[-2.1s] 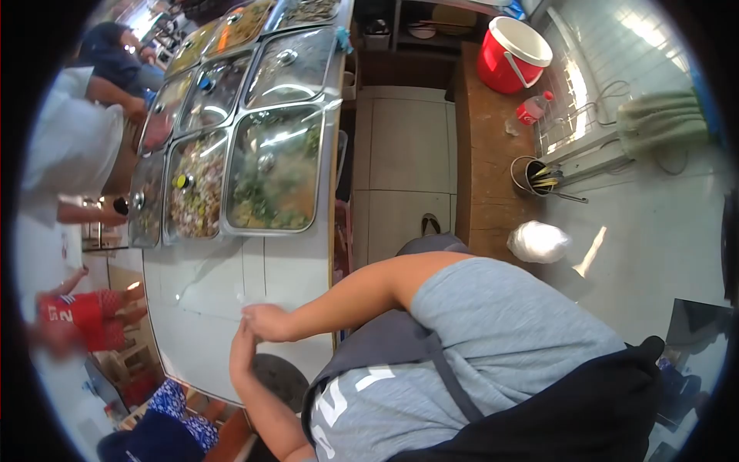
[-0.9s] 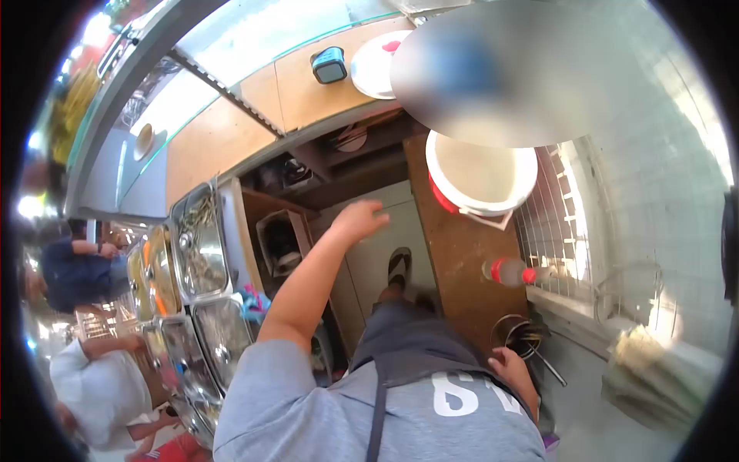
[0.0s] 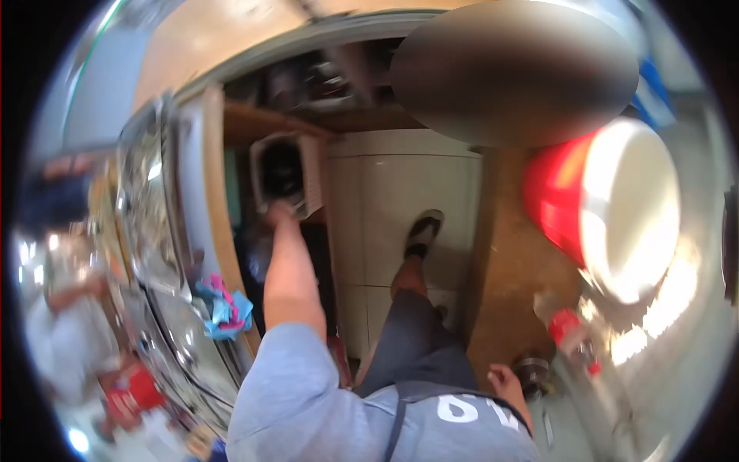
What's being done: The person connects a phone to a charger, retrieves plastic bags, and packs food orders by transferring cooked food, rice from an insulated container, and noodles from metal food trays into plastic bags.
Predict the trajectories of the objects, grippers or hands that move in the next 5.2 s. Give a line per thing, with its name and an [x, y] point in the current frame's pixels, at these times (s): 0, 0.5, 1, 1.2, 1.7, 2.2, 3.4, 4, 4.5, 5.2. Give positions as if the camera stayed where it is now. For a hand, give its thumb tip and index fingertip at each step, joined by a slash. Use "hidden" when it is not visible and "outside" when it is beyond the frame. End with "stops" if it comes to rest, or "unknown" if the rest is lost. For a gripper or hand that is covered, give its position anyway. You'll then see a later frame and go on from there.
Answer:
small white bowl: hidden [497, 443] outside outside outside outside [98, 222] hidden [64, 161] [44, 195]
clear plastic bag: [498, 438] [498, 438] [500, 438] outside outside outside [150, 174] [95, 82] hidden [96, 104]
clear tray lid with metal knob: [96, 227] [96, 227] [96, 227] [96, 227] [96, 227] [96, 227] [96, 227] [96, 227] [97, 223] [139, 347]
left hand: [277, 197]/[275, 198] outside/[511, 456] outside outside outside outside [74, 319]/[73, 309] [64, 279]/[55, 264] [88, 218]/[88, 224] [137, 353]/[142, 360]
right hand: [489, 375]/[492, 369] [503, 450]/[513, 428] outside outside outside outside [92, 221]/[98, 198] unknown

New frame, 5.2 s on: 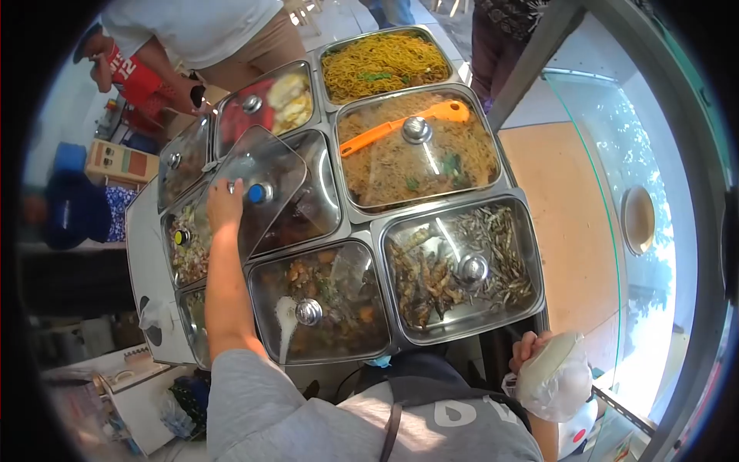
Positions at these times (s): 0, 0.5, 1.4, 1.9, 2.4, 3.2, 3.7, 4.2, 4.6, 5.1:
small white bowl: [548, 364] [543, 386] [502, 382] [504, 365] [535, 257] [520, 199] [529, 192] [515, 166] [519, 170] [523, 170]
clear plastic bag: [554, 379] [547, 403] [506, 400] [521, 387] [565, 276] [549, 211] [549, 214] [535, 188] [538, 194] [543, 192]
clear tray lid with metal knob: [254, 191] [223, 188] stops
clear tray lid with metal knob: [418, 147] [420, 147] [241, 193] [256, 198] stops
orange pasta server: [402, 125] [402, 125] [402, 125] [416, 118] [343, 61] [363, 109] [395, 131] [391, 124] [429, 123] [410, 127]
left hand: [239, 181]/[228, 181] [439, 129]/[419, 114] [215, 170]/[204, 173] [368, 143]/[374, 126] [318, 91]/[316, 82] [326, 136]/[327, 119] [357, 158]/[362, 139] [360, 144]/[364, 129] [398, 134]/[400, 121] [374, 143]/[376, 129]
right hand: [559, 349]/[541, 342] [556, 372]/[538, 369] [517, 367]/[497, 363] [543, 356]/[522, 357] [575, 236]/[552, 234] [533, 169]/[509, 167] [550, 199]/[538, 192] [534, 173]/[524, 157] [536, 175]/[527, 158] [548, 176]/[540, 157]

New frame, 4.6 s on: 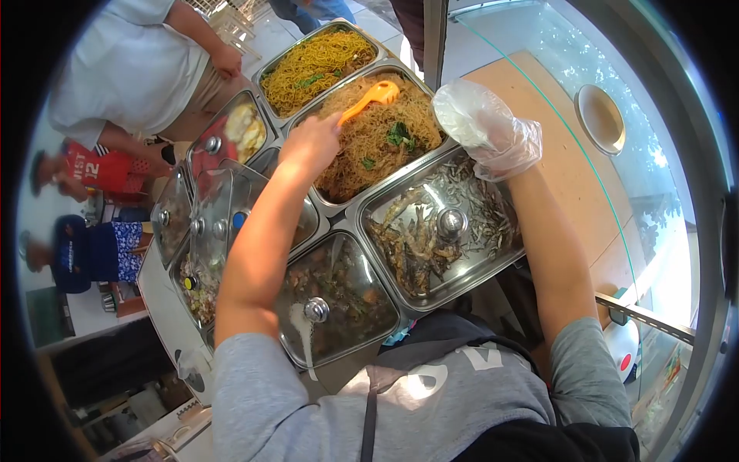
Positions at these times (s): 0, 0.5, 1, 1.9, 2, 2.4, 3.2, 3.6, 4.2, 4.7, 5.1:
small white bowl: [460, 114] [463, 113] [444, 110] [362, 102] [364, 96] hidden hidden hidden hidden hidden hidden
clear plastic bag: [487, 129] [491, 126] [466, 118] [361, 118] [365, 111] [397, 124] [385, 123] [380, 123] [380, 137] [374, 138] [369, 136]
orange pasta server: [361, 104] [344, 115] [323, 120] [348, 145] [346, 143] [346, 136] [351, 141] [345, 134] [294, 143] [311, 174] [311, 174]
left hand: [334, 124]/[334, 113] [315, 140]/[315, 127] [302, 146]/[301, 135] [365, 190]/[366, 177] [364, 190]/[359, 176] [347, 194]/[334, 174] [350, 192]/[340, 172] [347, 197]/[332, 172] [294, 182]/[287, 168] [365, 164]/[347, 155] [353, 162]/[340, 154]
right hand: [477, 113]/[464, 100] [488, 109]/[476, 95] [449, 101]/[443, 91] [361, 103]/[374, 84] [366, 93]/[375, 79] [402, 100]/[394, 92] [390, 106]/[393, 99] [375, 106]/[365, 106] [389, 105]/[370, 110] [378, 110]/[364, 108] [375, 110]/[361, 107]

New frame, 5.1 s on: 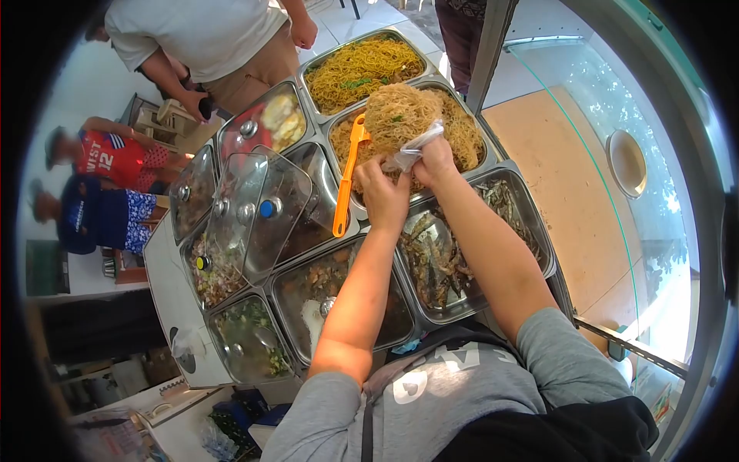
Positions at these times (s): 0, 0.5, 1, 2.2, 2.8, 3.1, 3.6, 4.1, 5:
small white bowl: hidden hidden hidden [453, 115] [465, 110] [472, 108] [471, 187] [411, 253] [411, 253]
clear plastic bag: [415, 148] [395, 145] [388, 139] [378, 109] [394, 88] [390, 102] [388, 90] [401, 99] [435, 120]
left hand: [396, 171]/[385, 160] [355, 164]/[363, 162] [342, 136]/[347, 132] [306, 79]/[320, 67] [349, 49]/[354, 47] [353, 44]/[354, 46] [349, 41]/[349, 47] [399, 56]/[387, 51] [383, 130]/[374, 102]
right hand: [422, 123]/[409, 118] [426, 115]/[404, 112] [424, 117]/[408, 114] [436, 87]/[422, 89] [446, 63]/[435, 62] [463, 84]/[464, 89] [480, 158]/[468, 148] [423, 82]/[427, 109] [479, 44]/[475, 50]

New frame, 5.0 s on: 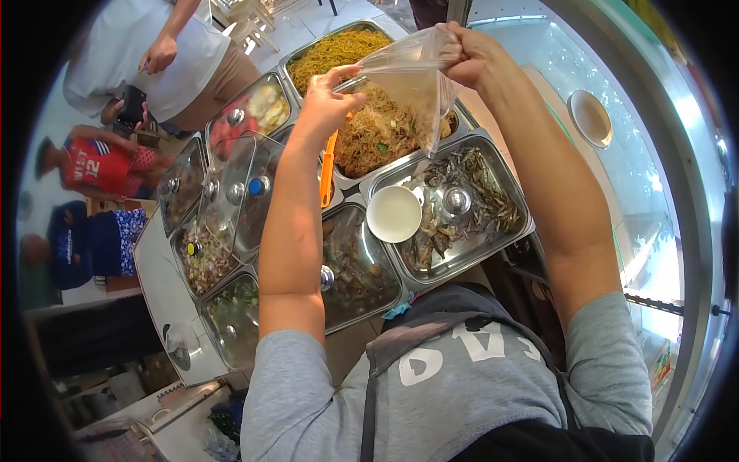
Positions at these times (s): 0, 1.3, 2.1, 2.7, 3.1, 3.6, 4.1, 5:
clear plastic bag: [406, 88] [456, 82] [427, 77] [386, 73] [396, 65] [399, 67] [409, 53] [483, 70]
clear tray lid with metal knob: [253, 192] [253, 192] [253, 192] [253, 192] [253, 192] [253, 192] [256, 189] [395, 109]
orange pasta server: [328, 167] [375, 119] [310, 101] [370, 122] [356, 75] [347, 124] [345, 146] [345, 146]
left hand: [362, 97]/[353, 76] [371, 139]/[367, 140] [310, 89]/[326, 86] [372, 118]/[378, 114] [344, 109]/[341, 84] [349, 147]/[339, 130] [218, 177]/[210, 181] [381, 83]/[377, 82]
right hand: [443, 24]/[439, 28] [480, 28]/[475, 36] [438, 19]/[435, 29] [383, 13]/[375, 19] [396, 4]/[388, 10] [401, 2]/[392, 5] outside [517, 7]/[504, 9]

